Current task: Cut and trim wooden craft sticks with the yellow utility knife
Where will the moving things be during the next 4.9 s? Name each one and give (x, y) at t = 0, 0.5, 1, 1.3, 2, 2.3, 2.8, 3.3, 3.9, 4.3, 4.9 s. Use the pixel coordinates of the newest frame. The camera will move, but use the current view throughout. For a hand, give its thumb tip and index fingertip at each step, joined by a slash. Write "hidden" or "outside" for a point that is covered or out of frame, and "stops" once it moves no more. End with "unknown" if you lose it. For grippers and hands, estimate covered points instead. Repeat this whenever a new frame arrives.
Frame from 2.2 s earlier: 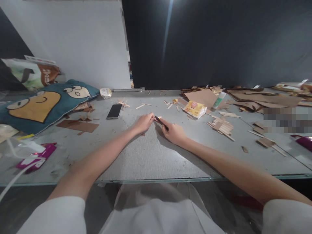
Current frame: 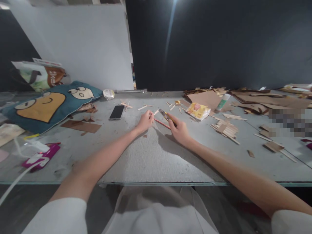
yellow and black utility knife: (169, 118) (166, 119) (165, 121) (165, 123) (165, 123) (165, 123) (165, 126) (166, 124) (167, 125) (172, 115) (172, 116)
left hand: (153, 115)/(153, 117) (154, 111)/(155, 111) (153, 114)/(156, 114) (153, 117)/(156, 116) (153, 118)/(154, 116) (153, 117)/(156, 116) (151, 114)/(154, 109) (155, 112)/(154, 115) (158, 113)/(154, 117) (153, 117)/(153, 122) (155, 120)/(155, 127)
right hand: (169, 121)/(165, 115) (168, 124)/(164, 115) (167, 125)/(163, 116) (167, 127)/(163, 119) (166, 127)/(163, 119) (166, 126)/(163, 118) (163, 132)/(160, 117) (165, 129)/(161, 116) (166, 131)/(162, 117) (171, 121)/(166, 111) (175, 120)/(171, 116)

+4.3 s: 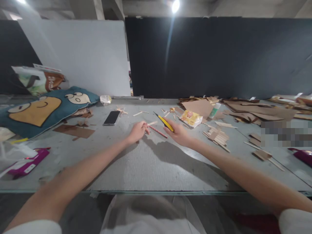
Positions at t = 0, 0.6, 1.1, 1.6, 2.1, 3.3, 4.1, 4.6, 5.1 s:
yellow and black utility knife: (166, 123) (166, 124) (167, 127) (165, 131) (163, 132) (163, 132) (163, 132) (170, 124) (163, 132)
left hand: (147, 124)/(148, 129) (149, 127)/(148, 134) (145, 126)/(141, 133) (149, 127)/(146, 131) (152, 131)/(150, 131) (153, 133)/(150, 133) (153, 138)/(151, 136) (151, 133)/(147, 135) (152, 130)/(150, 132)
right hand: (164, 129)/(160, 119) (168, 128)/(165, 123) (166, 130)/(168, 131) (166, 133)/(163, 133) (164, 135)/(162, 134) (163, 134)/(156, 129) (164, 134)/(156, 129) (171, 127)/(165, 121) (164, 134)/(156, 128)

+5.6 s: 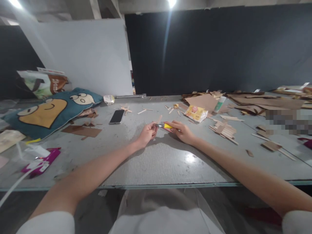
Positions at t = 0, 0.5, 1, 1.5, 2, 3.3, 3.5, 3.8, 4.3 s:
left hand: (160, 124)/(157, 130) (159, 133)/(156, 131) (159, 130)/(155, 129) (158, 128)/(155, 129) (159, 133)/(156, 131) (158, 135)/(157, 132) stops

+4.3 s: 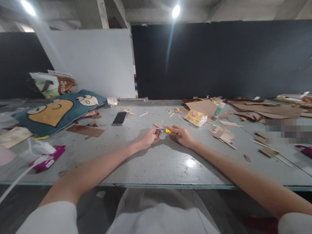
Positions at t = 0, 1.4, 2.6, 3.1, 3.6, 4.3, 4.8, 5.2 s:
wooden craft stick: (161, 126) (161, 125) (160, 125) (159, 123) (153, 121) (156, 122) stops
left hand: (159, 140)/(159, 136) (160, 135)/(159, 135) (161, 132)/(159, 135) (159, 129)/(159, 128) (159, 124)/(157, 129) (160, 125)/(159, 131) stops

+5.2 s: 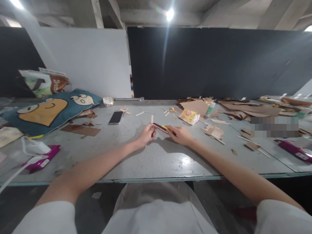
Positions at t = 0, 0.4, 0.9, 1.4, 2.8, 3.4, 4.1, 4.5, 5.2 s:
left hand: (156, 124)/(156, 129) (156, 124)/(156, 129) (155, 127)/(156, 125) (153, 128)/(155, 122) (152, 124)/(153, 127) stops
right hand: (166, 131)/(163, 129) (167, 131)/(164, 129) (166, 131)/(164, 130) (164, 132)/(165, 138) (163, 130)/(170, 137) (162, 131)/(169, 138) (163, 130)/(168, 138) (163, 130)/(165, 137) (163, 130)/(165, 137)

